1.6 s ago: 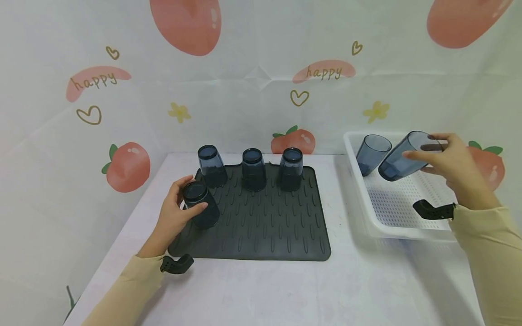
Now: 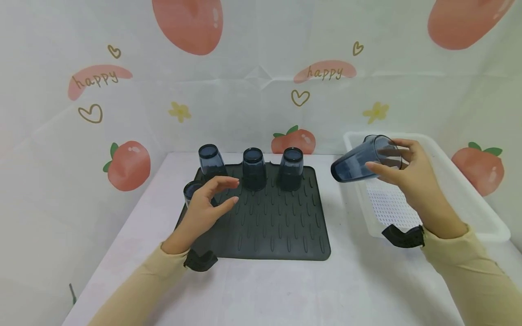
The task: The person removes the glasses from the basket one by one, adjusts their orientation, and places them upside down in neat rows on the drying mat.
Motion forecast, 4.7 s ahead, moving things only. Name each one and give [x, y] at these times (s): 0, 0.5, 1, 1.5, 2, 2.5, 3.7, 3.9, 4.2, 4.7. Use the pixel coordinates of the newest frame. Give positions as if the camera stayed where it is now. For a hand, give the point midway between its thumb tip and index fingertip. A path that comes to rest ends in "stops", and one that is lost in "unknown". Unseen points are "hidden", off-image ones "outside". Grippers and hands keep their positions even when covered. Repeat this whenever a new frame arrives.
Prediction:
blue translucent glass: [365, 160] [342, 173] [328, 183] [317, 190] [310, 195] [306, 197] [300, 199] [297, 199] [294, 199] [290, 202]
left hand: [234, 192] [248, 193] [263, 195] [277, 199] [283, 204] [286, 207] [285, 206] [282, 204] [277, 200] [272, 192]
right hand: [379, 154] [355, 165] [340, 176] [328, 184] [322, 189] [318, 192] [317, 194] [317, 196] [315, 201] [305, 211]

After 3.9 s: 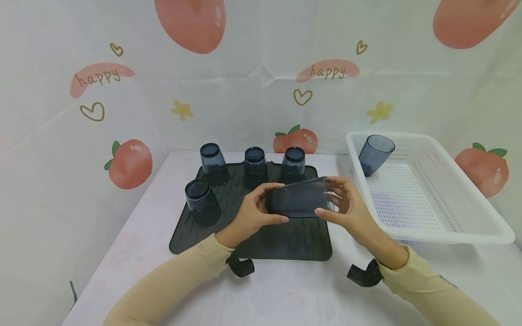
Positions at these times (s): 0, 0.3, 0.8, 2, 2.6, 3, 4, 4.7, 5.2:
blue translucent glass: [299, 198] [296, 199] [292, 202] [277, 201] [261, 200] [252, 202] [250, 206] stops
left hand: [284, 204] [279, 199] [274, 192] [269, 182] [257, 183] [249, 187] [250, 194] stops
right hand: [319, 196] [318, 201] [307, 211] [311, 219] [313, 226] stops

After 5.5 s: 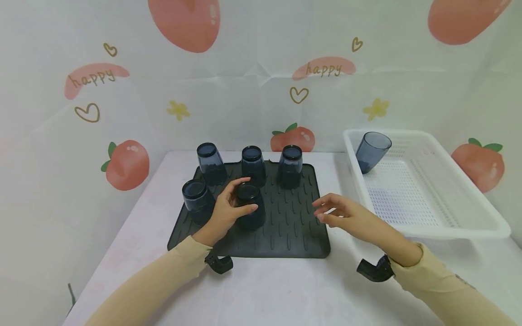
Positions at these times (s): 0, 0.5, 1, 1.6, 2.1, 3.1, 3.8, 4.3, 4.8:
blue translucent glass: [372, 151] [372, 151] [372, 151] [372, 151] [372, 151] [371, 151] [373, 155] [376, 161] [382, 165]
right hand: [315, 213] [330, 176] [346, 138] [372, 109] [382, 116] [374, 137] [373, 141] [375, 147] [383, 150]

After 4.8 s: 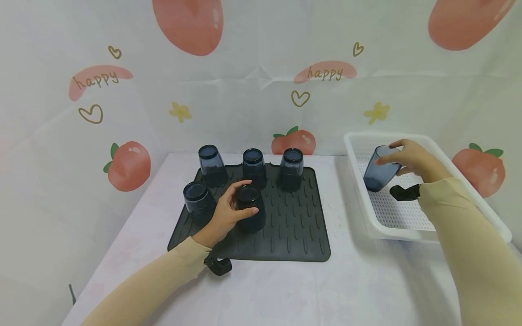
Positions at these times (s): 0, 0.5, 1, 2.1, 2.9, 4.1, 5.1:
blue translucent glass: [382, 168] [389, 160] [389, 154] [369, 155] [345, 173] [324, 197] [315, 205]
left hand: [251, 197] [250, 197] [250, 197] [244, 184] [270, 188] [293, 205] [301, 212]
right hand: [384, 154] [394, 143] [398, 136] [380, 141] [360, 160] [342, 188] [338, 196]

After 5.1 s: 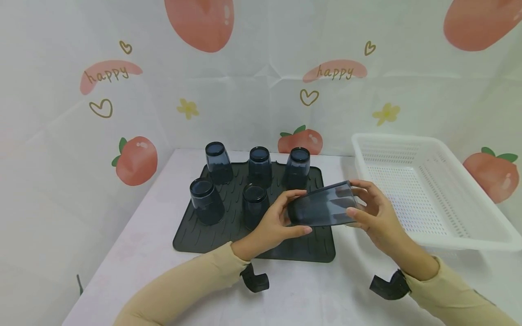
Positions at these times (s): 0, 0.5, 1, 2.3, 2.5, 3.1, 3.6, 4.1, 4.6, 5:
blue translucent glass: [322, 206] [320, 206] [318, 207] [310, 212] [310, 213] [304, 210] stops
left hand: [307, 212] [305, 211] [302, 211] [299, 201] [303, 199] [302, 195] [303, 196] [305, 198] [308, 199] [310, 200]
right hand: [346, 197] [343, 198] [342, 200] [322, 224] [321, 226] [329, 220] [331, 224] stops

